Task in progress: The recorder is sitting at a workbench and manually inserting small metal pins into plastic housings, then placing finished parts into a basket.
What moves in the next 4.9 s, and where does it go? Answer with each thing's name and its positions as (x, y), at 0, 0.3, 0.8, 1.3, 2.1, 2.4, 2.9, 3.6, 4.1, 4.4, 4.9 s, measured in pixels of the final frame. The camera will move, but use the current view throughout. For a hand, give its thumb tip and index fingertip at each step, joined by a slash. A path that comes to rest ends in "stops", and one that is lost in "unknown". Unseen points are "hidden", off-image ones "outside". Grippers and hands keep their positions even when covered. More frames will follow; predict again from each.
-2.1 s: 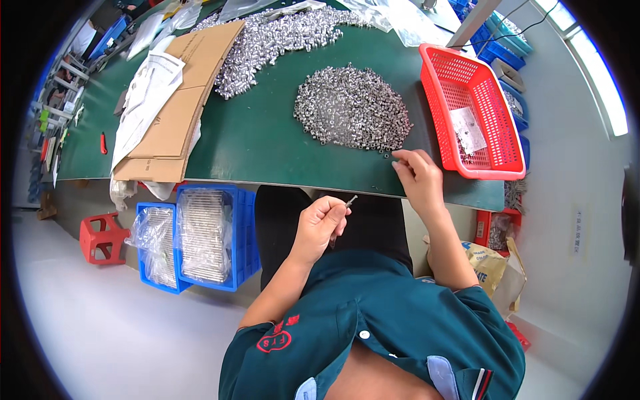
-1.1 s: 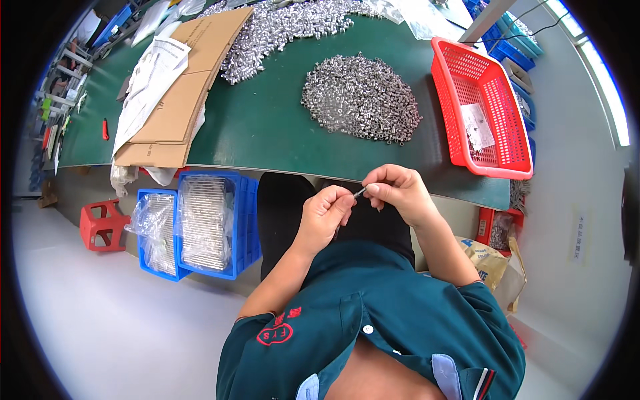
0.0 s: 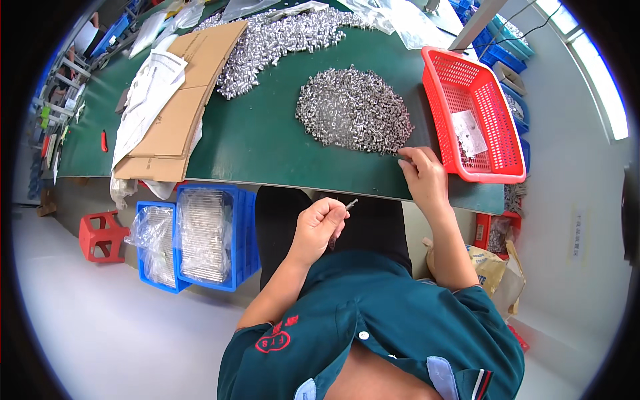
small metal sleeve: hidden (393, 161) (377, 177) (358, 203) hidden hidden hidden hidden hidden hidden hidden
small metal sleeve: hidden hidden hidden hidden hidden hidden (377, 159) (378, 161) (354, 199) (356, 205) (357, 211)
right hand: (400, 164)/(401, 156) (399, 164)/(400, 158) (382, 181)/(383, 176) (363, 203)/(362, 198) (392, 161)/(391, 150) (389, 163)/(391, 157) (387, 168)/(391, 161) (385, 163)/(385, 158) (362, 191)/(362, 193) (363, 196)/(362, 200) (363, 202)/(360, 205)

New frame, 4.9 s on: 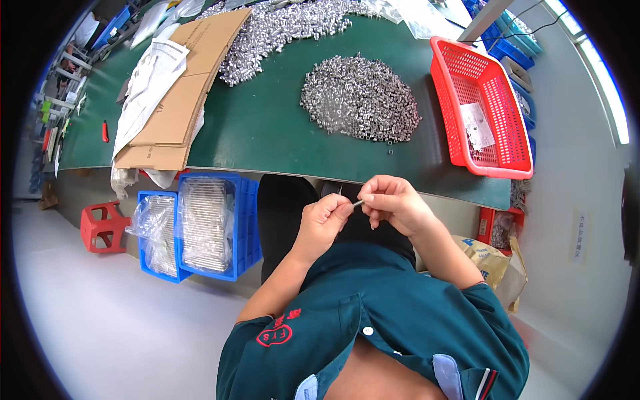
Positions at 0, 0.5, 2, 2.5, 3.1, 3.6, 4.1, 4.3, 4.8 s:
thin metal rod: (357, 203) (357, 197) (357, 197) (354, 194) (354, 194) (356, 194) (356, 198) (356, 200) (365, 190)
small metal sleeve: (390, 152) (390, 152) (363, 193) hidden hidden hidden hidden hidden hidden
small metal sleeve: hidden hidden hidden hidden (390, 152) (362, 189) (360, 195) (359, 198) hidden
left hand: (350, 205)/(351, 212) (351, 198)/(358, 202) (348, 200)/(354, 206) (345, 197)/(351, 205) (345, 197)/(350, 205) (345, 197)/(352, 204) (347, 200)/(353, 208) (349, 202)/(354, 208) (360, 187)/(372, 194)
right hand: (368, 193)/(365, 196) (364, 193)/(360, 188) (370, 192)/(369, 187) (385, 174)/(383, 164) (394, 159)/(395, 152) (367, 185)/(366, 183) (367, 196)/(366, 191) (365, 198)/(364, 193) (373, 189)/(375, 182)

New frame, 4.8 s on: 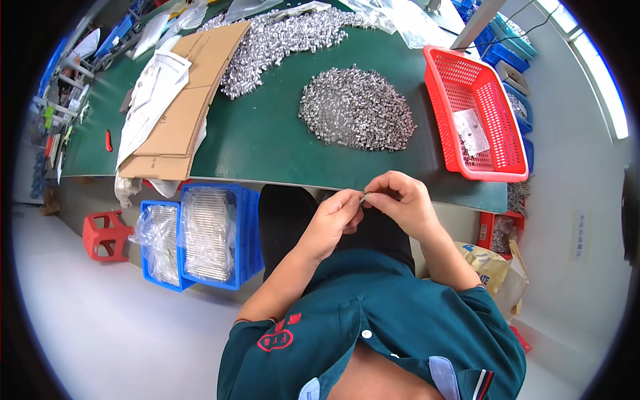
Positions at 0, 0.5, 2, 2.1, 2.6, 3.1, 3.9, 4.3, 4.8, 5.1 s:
thin metal rod: (362, 199) (481, 131) (504, 123) (504, 121) (354, 156) (335, 190) (338, 192) (342, 189) (352, 205) (343, 203)
small metal sleeve: hidden hidden hidden hidden hidden hidden (370, 165) (348, 184) (354, 203) hidden
left hand: (357, 196)/(368, 202) (479, 131)/(477, 143) (499, 125)/(498, 125) (496, 122)/(496, 122) (350, 164)/(356, 166) (329, 199)/(336, 201) (333, 199)/(340, 200) (335, 197)/(341, 200) (346, 208)/(352, 213) (336, 205)/(342, 210)
right hand: (370, 197)/(371, 191) (483, 138)/(484, 131) (516, 119)/(515, 119) (514, 117)/(513, 117) (413, 147)/(410, 136) (381, 160)/(380, 149) (378, 170)/(378, 162) (357, 183)/(356, 180) (360, 206)/(360, 199) (360, 200)/(358, 190)

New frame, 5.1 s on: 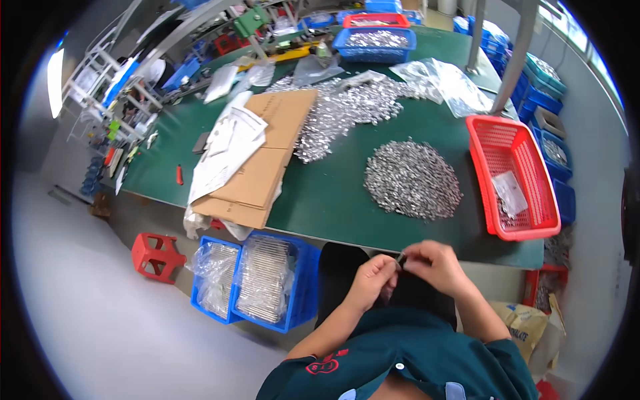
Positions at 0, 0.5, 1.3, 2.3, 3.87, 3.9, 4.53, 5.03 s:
small metal sleeve: hidden hidden hidden hidden (414, 242) (413, 244) (411, 256) hidden
right hand: (413, 259)/(413, 250) (434, 232)/(433, 223) (414, 250)/(412, 247) (419, 251)/(409, 255) (421, 240)/(420, 237) (419, 244)/(417, 241) (416, 254)/(415, 251) (432, 237)/(430, 227)

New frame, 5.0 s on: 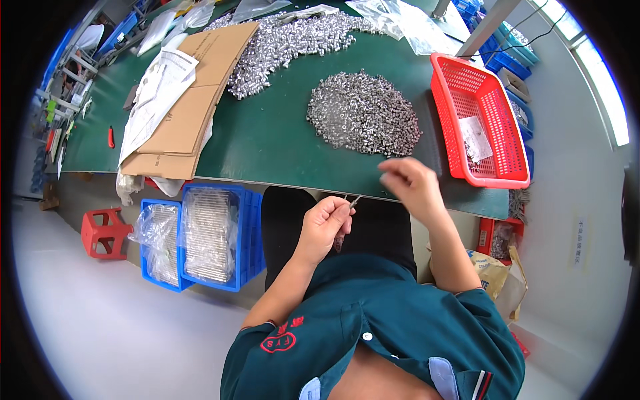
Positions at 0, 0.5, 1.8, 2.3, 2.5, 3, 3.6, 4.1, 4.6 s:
thin metal rod: (354, 202) (353, 203) (355, 204) (351, 207) (350, 209) (324, 196) (337, 199) (350, 204) (356, 201)
small metal sleeve: hidden hidden (342, 167) (342, 167) (342, 167) (342, 167) (335, 195) (351, 201) hidden
left hand: (346, 206)/(351, 213) (345, 206)/(349, 212) (346, 207)/(350, 211) (341, 210)/(345, 214) (340, 212)/(344, 216) (315, 200)/(323, 205) (329, 203)/(335, 207) (345, 206)/(350, 210) (346, 205)/(352, 210)
right hand: (387, 179)/(385, 167) (389, 166)/(390, 161) (365, 201)/(366, 195) (363, 196)/(359, 197) (359, 199)/(356, 201) (346, 178)/(342, 163) (349, 187)/(348, 189) (358, 199)/(355, 197) (403, 170)/(405, 162)

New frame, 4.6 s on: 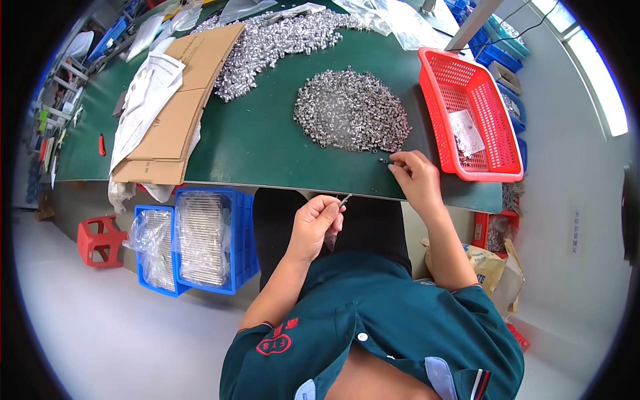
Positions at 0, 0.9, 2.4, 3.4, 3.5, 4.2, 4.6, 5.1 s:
small metal sleeve: (388, 162) (357, 203) hidden hidden hidden hidden hidden hidden
small metal sleeve: (381, 160) (381, 160) (381, 160) (356, 200) (355, 202) (349, 199) hidden hidden
right hand: (393, 166)/(394, 157) (365, 196)/(364, 197) (377, 183)/(375, 174) (363, 190)/(362, 195) (361, 193)/(360, 198) (352, 202)/(352, 196) (383, 159)/(383, 152) (380, 166)/(382, 161)

